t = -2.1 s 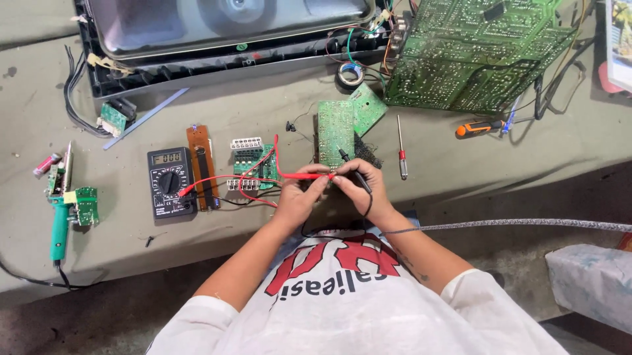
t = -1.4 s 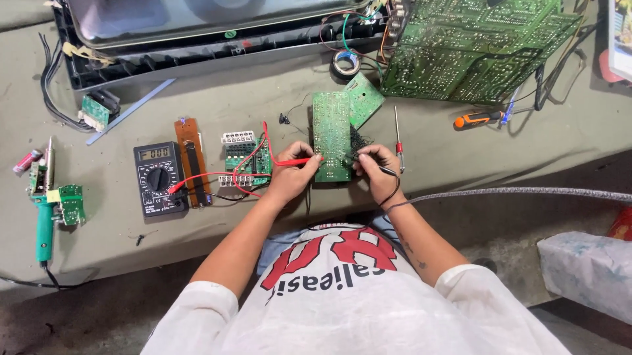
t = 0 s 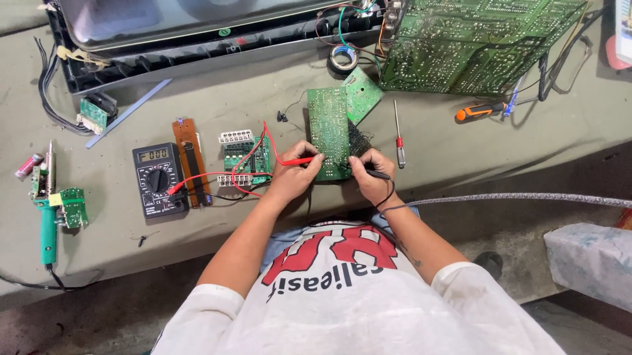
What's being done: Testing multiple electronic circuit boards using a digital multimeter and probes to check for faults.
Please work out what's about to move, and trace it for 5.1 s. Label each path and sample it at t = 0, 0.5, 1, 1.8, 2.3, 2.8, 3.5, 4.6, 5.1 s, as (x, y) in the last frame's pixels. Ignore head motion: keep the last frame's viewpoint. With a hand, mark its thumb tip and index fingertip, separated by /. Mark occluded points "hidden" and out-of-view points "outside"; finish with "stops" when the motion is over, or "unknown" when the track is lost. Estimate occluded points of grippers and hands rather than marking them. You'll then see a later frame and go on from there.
black multimeter probe: (370, 173) (369, 176) (369, 177) (367, 177) (367, 177) (367, 173) (373, 169) (371, 160) (374, 155)
right hand: (352, 155)/(357, 169) (349, 159)/(358, 175) (349, 161)/(357, 175) (347, 162)/(356, 176) (346, 161)/(354, 174) (347, 158)/(356, 171) (351, 159)/(357, 159) (360, 153)/(357, 151) (375, 148)/(367, 149)

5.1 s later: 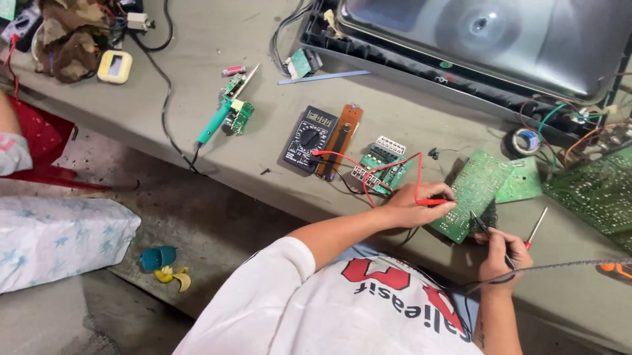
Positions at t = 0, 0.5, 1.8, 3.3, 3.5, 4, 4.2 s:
red multimeter probe: (434, 202) (433, 201) (407, 196) (420, 196) (422, 196) stops
black multimeter probe: (493, 240) (493, 240) (471, 249) stops
left hand: (452, 206)/(452, 202) (449, 206)/(449, 205) (426, 199)/(426, 195) (441, 200)/(441, 198) (443, 200)/(443, 197) stops
right hand: (498, 235)/(489, 230) (497, 235)/(491, 233) outside outside outside (590, 289)/outside (608, 288)/outside

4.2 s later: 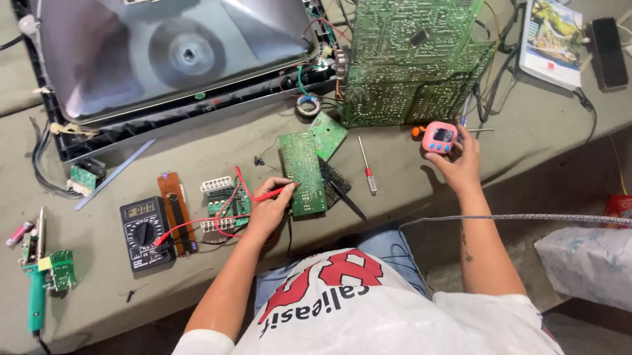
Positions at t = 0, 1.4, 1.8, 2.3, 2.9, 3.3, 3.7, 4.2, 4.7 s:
black multimeter probe: (347, 199) (347, 199) (347, 199) (347, 199) (347, 199) (342, 202) (358, 188) (343, 182) (344, 192)
right hand: (426, 156)/(460, 125) (338, 193)/(324, 187) (403, 176)/(414, 161) (419, 171)/(431, 154) (352, 199)/(350, 189) (337, 207)/(337, 190) (357, 178)/(353, 164) (355, 174)/(337, 176) (332, 184)/(332, 186)

